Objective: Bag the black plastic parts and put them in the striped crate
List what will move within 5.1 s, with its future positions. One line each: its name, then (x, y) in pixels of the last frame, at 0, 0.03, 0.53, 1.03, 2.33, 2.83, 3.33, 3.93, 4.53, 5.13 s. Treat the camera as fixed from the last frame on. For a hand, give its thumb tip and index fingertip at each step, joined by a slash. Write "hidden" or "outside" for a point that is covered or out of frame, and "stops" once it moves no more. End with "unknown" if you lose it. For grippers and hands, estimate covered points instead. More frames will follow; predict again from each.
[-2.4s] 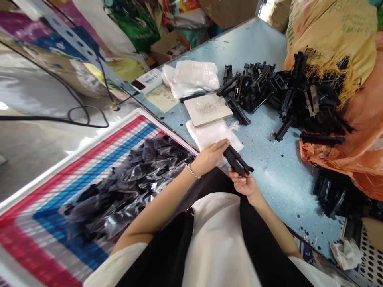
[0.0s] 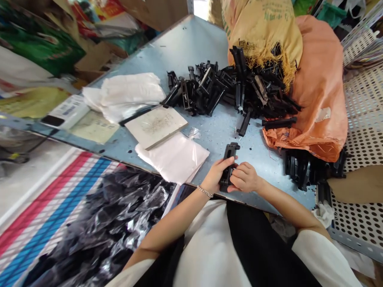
black plastic part: (228, 166) (231, 169) (225, 160) (249, 180) stops
black plastic part: (245, 122) (245, 122) (245, 122) (226, 147) (223, 174) hidden hidden (237, 180) stops
black plastic part: hidden hidden hidden (234, 107) (221, 122) (223, 164) (215, 157) (223, 172) (228, 169) (233, 166)
black plastic part: hidden hidden hidden hidden hidden hidden hidden (254, 136) (218, 158) (213, 169)
left hand: (234, 158)/(236, 161) (237, 159)/(237, 165) (231, 160)/(227, 157) (226, 147)/(228, 143) (222, 159)/(219, 151) (227, 158)/(227, 162) (219, 152)/(212, 145) (230, 162)/(224, 146) (219, 149)/(223, 152) (212, 162)/(209, 155)
right hand: (227, 194)/(230, 181) (227, 195)/(231, 183) (240, 137)/(240, 138) (239, 148)/(234, 156) (224, 131)/(223, 125) (229, 144)/(230, 149) (216, 179)/(223, 176) (255, 134)/(252, 130) (231, 155)/(228, 165) (242, 119)/(240, 119)

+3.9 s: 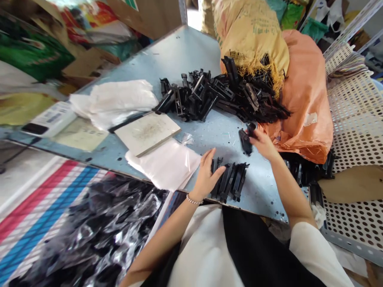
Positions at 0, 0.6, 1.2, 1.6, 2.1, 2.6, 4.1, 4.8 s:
black plastic part: (246, 140) (210, 164) (207, 175) (213, 175) (215, 172) (217, 169) stops
black plastic part: hidden hidden hidden (240, 126) (217, 167) (204, 170) (192, 180) (178, 174)
clear plastic bag: hidden hidden hidden hidden hidden (167, 166) (164, 172) (160, 176)
left hand: (222, 167)/(217, 151) (211, 155)/(216, 158) (205, 167)/(203, 160) (212, 165)/(210, 155) (222, 165)/(220, 163) (205, 166)/(205, 167) (164, 169)/(165, 168) (185, 203)/(194, 185)
right hand: (246, 138)/(244, 135) (222, 161)/(220, 170) (235, 125)/(232, 124) (242, 129)/(243, 135) (222, 151)/(225, 155) (214, 183)/(216, 185) (197, 189)/(193, 197) (191, 189)/(196, 194)

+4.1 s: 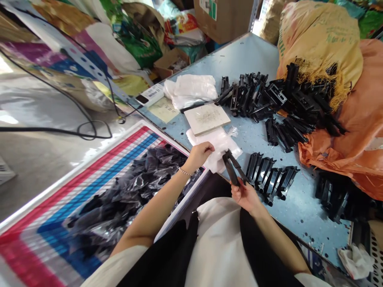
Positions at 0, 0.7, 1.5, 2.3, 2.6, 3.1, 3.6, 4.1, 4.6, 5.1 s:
black plastic part: (263, 173) (263, 173) (263, 173) (263, 173) (263, 173) (263, 173) (263, 173) (263, 173) (261, 173) (246, 161)
black plastic part: (253, 167) (253, 167) (252, 172) (234, 168) (244, 166) (235, 168) (231, 161) (173, 166) hidden hidden
black plastic part: (233, 168) (227, 158) (135, 174) hidden hidden hidden hidden hidden hidden hidden
clear plastic bag: (217, 153) (224, 154) (132, 176) hidden hidden hidden hidden hidden hidden hidden
clear plastic bag: hidden hidden (218, 149) (220, 149) (220, 151) (220, 150) (231, 158) (175, 172) hidden hidden
left hand: (212, 151)/(213, 151) (228, 184)/(241, 172) (149, 174)/(149, 172) (218, 151)/(216, 149) (220, 154)/(218, 151) (214, 153)/(222, 147) (228, 179)/(242, 169) (177, 168)/(180, 163) (211, 158)/(212, 155) (218, 149)/(217, 151)
right hand: (236, 178)/(231, 183) (234, 175)/(235, 181) (257, 160)/(247, 158) (239, 180)/(238, 181) (246, 178)/(244, 178) (238, 177)/(231, 179) (236, 173)/(234, 176) (237, 179)/(232, 176) (267, 162)/(257, 161) (246, 174)/(242, 177)

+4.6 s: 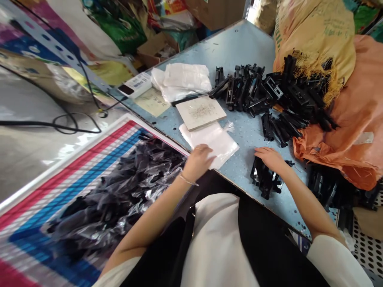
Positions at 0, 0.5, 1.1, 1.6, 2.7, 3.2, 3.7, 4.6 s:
black plastic part: (268, 182) (268, 182) (268, 182) (268, 182) (251, 164) (239, 160) (236, 161) (233, 159)
black plastic part: (258, 169) (246, 156) (231, 160) (223, 157) hidden hidden hidden hidden
clear plastic bag: (214, 145) (217, 148) (226, 148) (226, 150) hidden hidden hidden hidden
clear plastic bag: hidden hidden hidden hidden (217, 147) (217, 148) (217, 149) (230, 153)
left hand: (207, 154)/(208, 151) (215, 145)/(214, 147) (222, 168)/(234, 159) (229, 188)/(240, 176) (220, 151)/(217, 153) (217, 150)/(217, 148) (218, 150)/(219, 149) (232, 180)/(247, 169)
right hand: (264, 158)/(254, 157) (244, 170)/(240, 173) (236, 166)/(228, 172) (228, 174)/(227, 174) (259, 170)/(255, 167) (238, 172)/(237, 175) (237, 172)/(233, 176) (235, 170)/(234, 173)

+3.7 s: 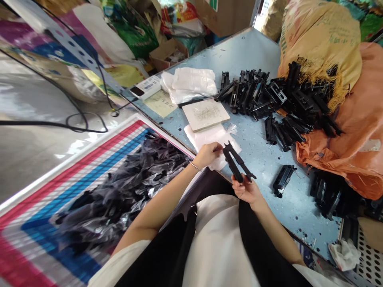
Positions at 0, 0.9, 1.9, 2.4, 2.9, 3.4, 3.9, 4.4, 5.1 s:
black plastic part: (284, 181) (284, 181) (277, 181) (239, 166) (233, 158) (182, 177) hidden hidden hidden
clear plastic bag: (219, 150) (232, 154) hidden hidden hidden hidden hidden hidden hidden
clear plastic bag: hidden hidden (219, 145) (219, 149) (233, 154) (179, 175) hidden hidden hidden
black plastic part: hidden hidden (270, 131) (270, 131) (270, 131) (270, 131) (272, 128) (270, 167) (268, 170)
left hand: (220, 151)/(222, 150) (233, 181)/(248, 171) (224, 158)/(226, 159) (217, 148)/(219, 147) (233, 183)/(248, 172) (188, 183)/(190, 181) (226, 174)/(229, 172) (263, 162)/(264, 166) (261, 164)/(259, 163)
right hand: (239, 174)/(234, 178) (236, 171)/(236, 175) (289, 173)/(280, 168) (239, 177)/(234, 179) (235, 170)/(236, 174) (232, 182)/(228, 178) (270, 134)/(274, 134) (272, 163)/(267, 161) (275, 150)/(271, 151)

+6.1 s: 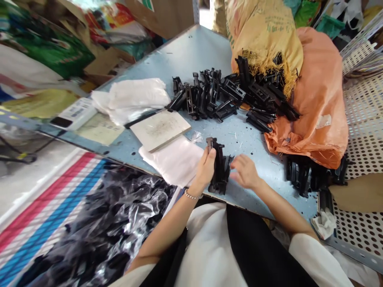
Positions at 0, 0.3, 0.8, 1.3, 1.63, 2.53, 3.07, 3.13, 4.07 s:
black plastic part: (216, 163) (212, 159) (224, 178) stops
black plastic part: (259, 122) (259, 122) (230, 147) (222, 160) (220, 163) (222, 184) hidden hidden hidden
black plastic part: hidden hidden (263, 115) (263, 115) (263, 115) (226, 156) (218, 161) (216, 161) hidden
black plastic part: hidden hidden hidden hidden hidden (263, 130) (263, 130) (263, 130) (233, 164)
left hand: (217, 150)/(220, 148) (216, 153)/(214, 150) (226, 153)/(226, 144) (225, 155)/(226, 154) (221, 156)/(213, 143) (229, 152)/(231, 149) (215, 150)/(221, 152) (216, 151)/(218, 151) (236, 157)/(237, 160)
right hand: (225, 173)/(227, 171) (233, 148)/(235, 152) (240, 144)/(236, 150) (233, 159)/(231, 162) (218, 182)/(220, 183) (236, 152)/(235, 150) (214, 180)/(219, 178) (215, 178)/(218, 178) (237, 153)/(237, 150)

